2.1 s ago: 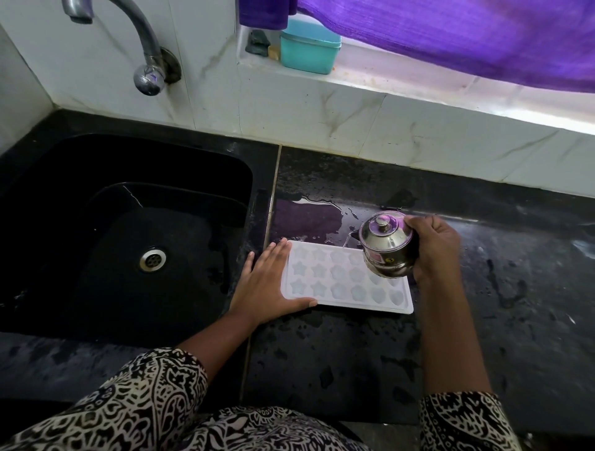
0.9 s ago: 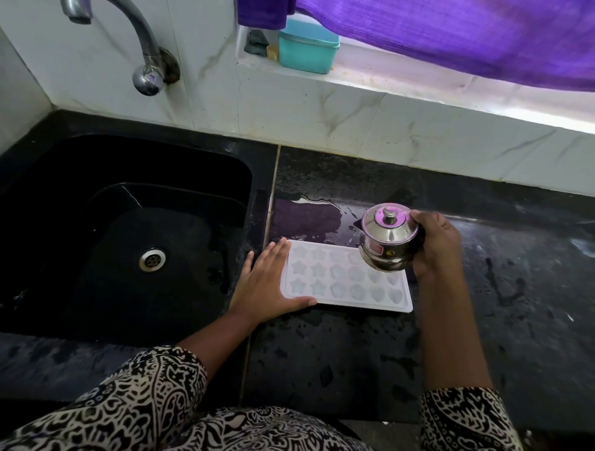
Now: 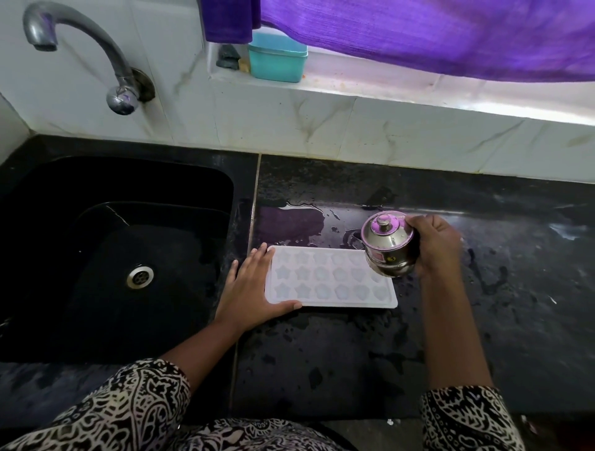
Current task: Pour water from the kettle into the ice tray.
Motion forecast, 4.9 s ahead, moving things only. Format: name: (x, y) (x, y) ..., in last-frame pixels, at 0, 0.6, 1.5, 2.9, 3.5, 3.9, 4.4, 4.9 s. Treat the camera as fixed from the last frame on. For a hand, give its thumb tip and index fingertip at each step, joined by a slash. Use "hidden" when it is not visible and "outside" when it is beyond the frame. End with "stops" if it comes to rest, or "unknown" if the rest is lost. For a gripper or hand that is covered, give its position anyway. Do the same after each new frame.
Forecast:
small steel kettle with lid: (389, 244) (386, 243) (389, 242) (398, 238) (410, 244) (409, 245) (405, 244) (404, 243)
right hand: (406, 219)/(417, 226) (402, 218)/(411, 225) (406, 216)/(412, 222) (417, 215)/(424, 220) (427, 221)/(439, 226) (423, 222)/(434, 228) (419, 220)/(429, 227) (419, 219)/(430, 226)

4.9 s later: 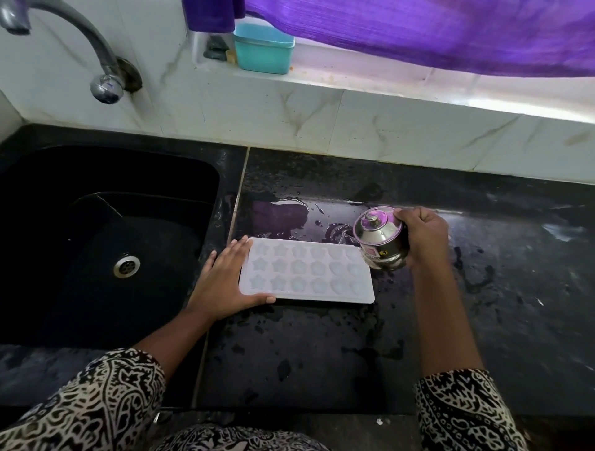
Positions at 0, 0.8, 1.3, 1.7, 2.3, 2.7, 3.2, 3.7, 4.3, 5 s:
small steel kettle with lid: (380, 237) (380, 238) (380, 237) (381, 238) (392, 235) (401, 245) stops
right hand: (396, 213)/(406, 220) (394, 213)/(402, 219) (394, 212)/(405, 220) (396, 212)/(405, 219) (411, 213)/(418, 217) (415, 221)/(427, 229) stops

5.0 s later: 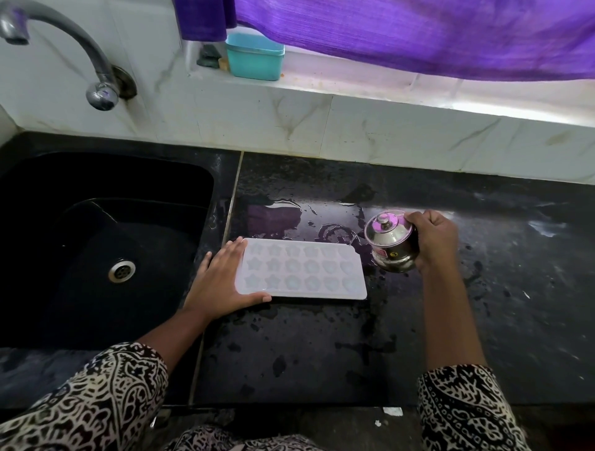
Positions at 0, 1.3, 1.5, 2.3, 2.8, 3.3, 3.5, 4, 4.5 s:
small steel kettle with lid: (391, 241) (378, 232) (353, 234) (298, 242) (291, 239) stops
right hand: (405, 218)/(416, 223) (396, 208)/(406, 213) (370, 211)/(376, 215) (311, 216)/(322, 224) (303, 213)/(312, 220) (303, 214)/(313, 221) (301, 214)/(310, 220) stops

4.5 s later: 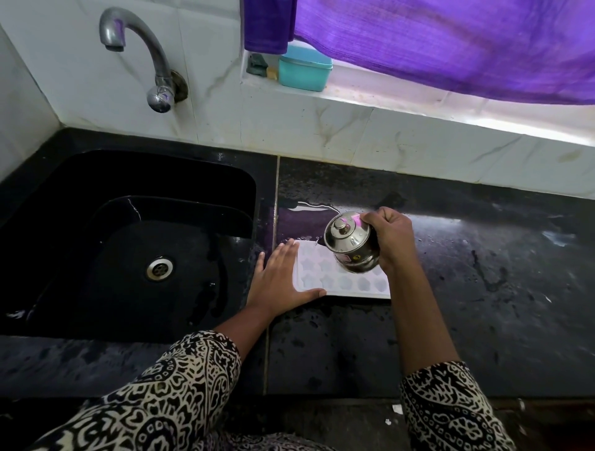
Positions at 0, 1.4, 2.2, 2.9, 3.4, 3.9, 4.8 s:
small steel kettle with lid: (352, 242) (374, 247) (376, 246) (376, 246) (377, 246) (385, 244) (399, 251)
right hand: (363, 217)/(374, 224) (387, 222)/(399, 231) (389, 220)/(404, 229) (389, 220)/(402, 231) (390, 219)/(401, 229) (403, 222)/(411, 227) (410, 227)/(428, 237)

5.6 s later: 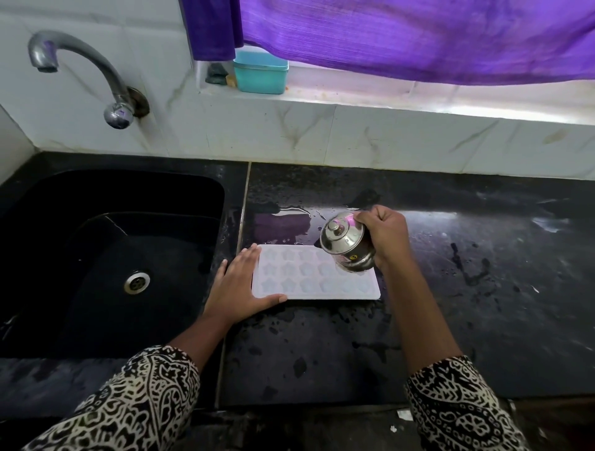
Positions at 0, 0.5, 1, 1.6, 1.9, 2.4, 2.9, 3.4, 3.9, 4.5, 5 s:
small steel kettle with lid: (348, 241) (349, 241) (350, 241) (350, 240) (348, 241) (347, 241) (348, 240) (347, 238) (361, 237) (367, 246) (368, 245)
right hand: (355, 216)/(371, 223) (356, 216)/(369, 222) (358, 214)/(372, 223) (357, 212)/(372, 221) (356, 213)/(370, 221) (353, 211)/(367, 221) (354, 211)/(368, 221) (354, 210)/(367, 219) (373, 211)/(386, 219) (376, 218)/(386, 230) (375, 218)/(394, 228)

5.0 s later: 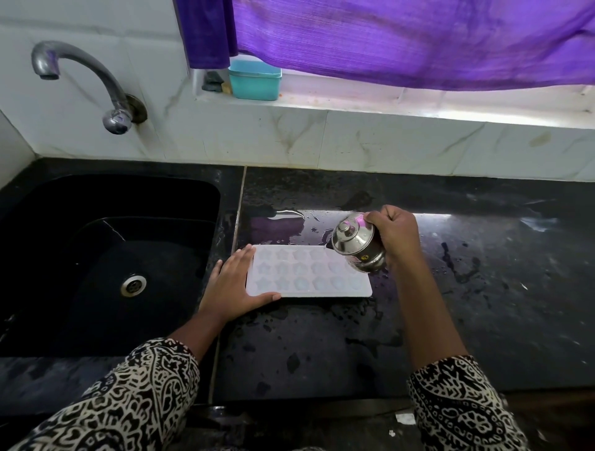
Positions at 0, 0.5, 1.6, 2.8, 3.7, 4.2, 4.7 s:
small steel kettle with lid: (358, 243) (358, 241) (360, 238) (369, 237) (378, 245) stops
right hand: (365, 217)/(382, 225) (365, 214)/(381, 223) (367, 210)/(381, 218) (384, 211)/(394, 217) (387, 219)/(398, 228) stops

